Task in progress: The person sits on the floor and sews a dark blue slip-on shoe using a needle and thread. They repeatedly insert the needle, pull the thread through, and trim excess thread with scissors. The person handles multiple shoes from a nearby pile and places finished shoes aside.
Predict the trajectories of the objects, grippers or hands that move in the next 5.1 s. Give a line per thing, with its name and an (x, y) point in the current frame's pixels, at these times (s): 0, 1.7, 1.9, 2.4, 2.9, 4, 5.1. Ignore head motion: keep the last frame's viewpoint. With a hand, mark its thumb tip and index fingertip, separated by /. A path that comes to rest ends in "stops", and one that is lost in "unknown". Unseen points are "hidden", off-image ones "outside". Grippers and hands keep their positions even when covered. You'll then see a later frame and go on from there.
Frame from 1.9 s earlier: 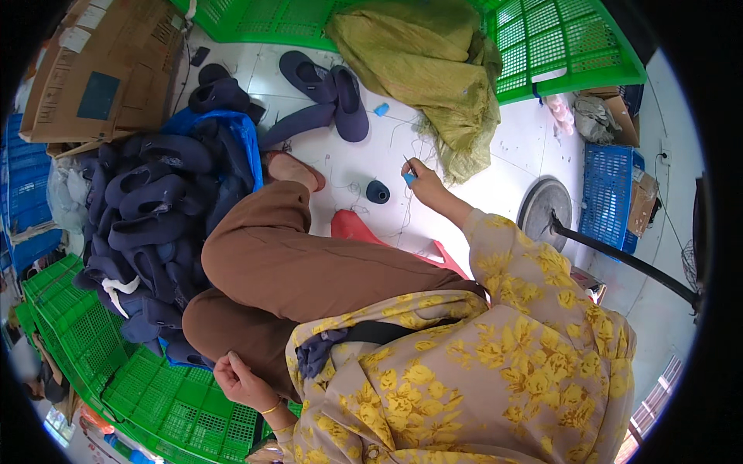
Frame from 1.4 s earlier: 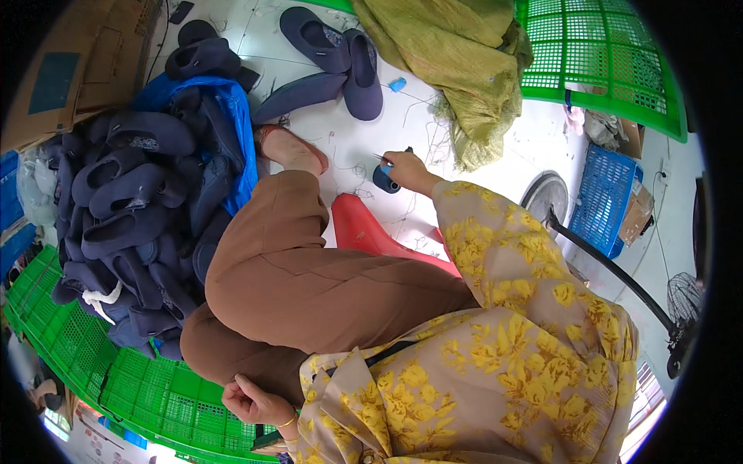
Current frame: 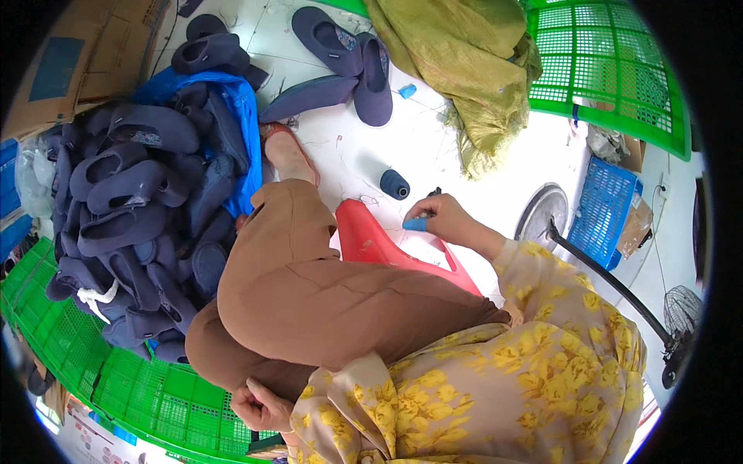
black thread snips: (423, 216) (359, 147) (360, 120) outside outside (324, 441) (331, 445)
dark sewing thread: hidden hidden hidden hidden outside (310, 449) (321, 447)
left hand: (245, 382)/(253, 392) outside outside outside outside (303, 455)/(305, 450) (344, 442)/(342, 443)
right hand: (408, 226)/(409, 223) (346, 162)/(347, 157) (344, 138)/(345, 133) outside/(297, 463) outside (330, 443)/(322, 442) (326, 455)/(323, 448)

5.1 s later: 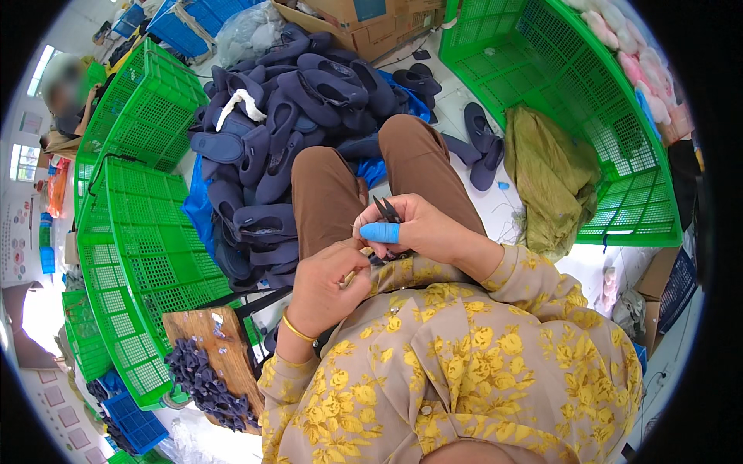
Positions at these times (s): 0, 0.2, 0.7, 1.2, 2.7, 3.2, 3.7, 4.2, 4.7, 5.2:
black thread snips: (389, 213) (395, 210) (382, 227) (384, 232) (391, 216) (389, 217) (388, 205) (392, 205) (393, 211) (387, 221)
dark sewing thread: (355, 238) (361, 235) (356, 234) (356, 239) (357, 236) (358, 239) (357, 227) (359, 210) (351, 226) (355, 228)
left hand: (362, 271)/(361, 267) (363, 267)/(364, 258) (351, 242)/(350, 230) (348, 244)/(351, 233) (344, 248)/(346, 236) (342, 246)/(334, 248) (342, 259)/(340, 255) (358, 237)/(355, 224) (320, 221)/(324, 221) (341, 222)/(350, 219)
right hand: (364, 232)/(359, 235) (366, 228)/(364, 229) (364, 239)/(362, 242) (363, 242)/(364, 245) (366, 235)/(367, 238) (367, 233)/(369, 237) (367, 217)/(365, 220) (367, 217)/(360, 220) (364, 226)/(354, 227) (362, 233)/(354, 233)

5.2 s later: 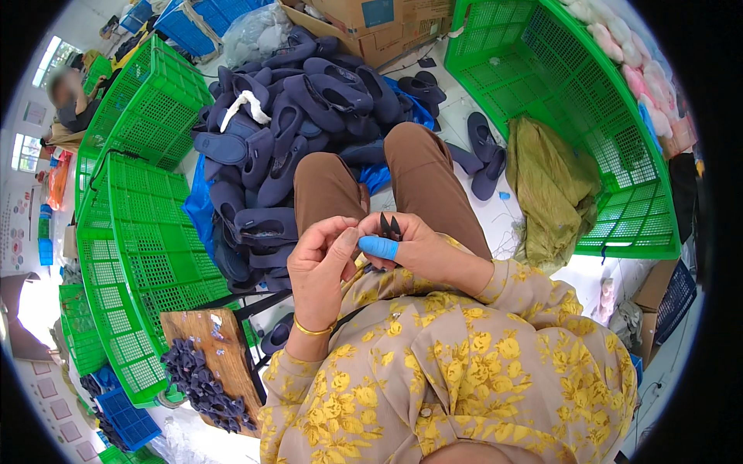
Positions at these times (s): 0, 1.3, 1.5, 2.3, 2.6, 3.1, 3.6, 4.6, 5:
black thread snips: (390, 230) (384, 235) (384, 235) (392, 221) (392, 224) (392, 225) (407, 212) hidden hidden
dark sewing thread: (358, 235) (346, 240) (346, 241) (356, 233) (355, 236) (332, 240) (376, 225) hidden hidden
left hand: (344, 229)/(353, 226) (323, 231)/(322, 227) (319, 230)/(318, 227) (350, 244)/(352, 237) (352, 243)/(354, 235) (306, 225)/(310, 222) (335, 218)/(341, 219) (346, 138)/(346, 140) (318, 134)/(315, 136)
right hand: (364, 240)/(357, 240) (359, 251)/(360, 253) (359, 251)/(361, 254) (365, 236)/(365, 245) (363, 238)/(364, 244) (363, 240)/(363, 247) (372, 232)/(367, 220) unknown

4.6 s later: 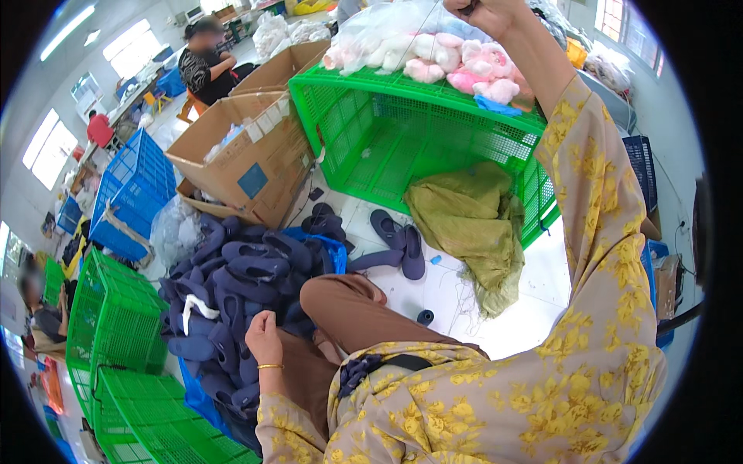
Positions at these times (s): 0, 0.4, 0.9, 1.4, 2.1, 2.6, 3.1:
black thread snips: (468, 7) outside (345, 93) (299, 148) (545, 35) (544, 94) (528, 117)
dark sewing thread: (416, 38) (459, 19) (293, 158) (282, 185) hidden hidden hidden
left hand: (264, 321)/(265, 321) (245, 324)/(245, 326) (247, 258)/(246, 255) (282, 202)/(295, 194) (258, 217)/(264, 217) (248, 234)/(253, 233) (230, 253)/(234, 252)
right hand: outside outside (333, 114)/(332, 115) (281, 166)/(284, 168) (543, 16)/(545, 22) (547, 82)/(546, 80) (529, 105)/(527, 103)

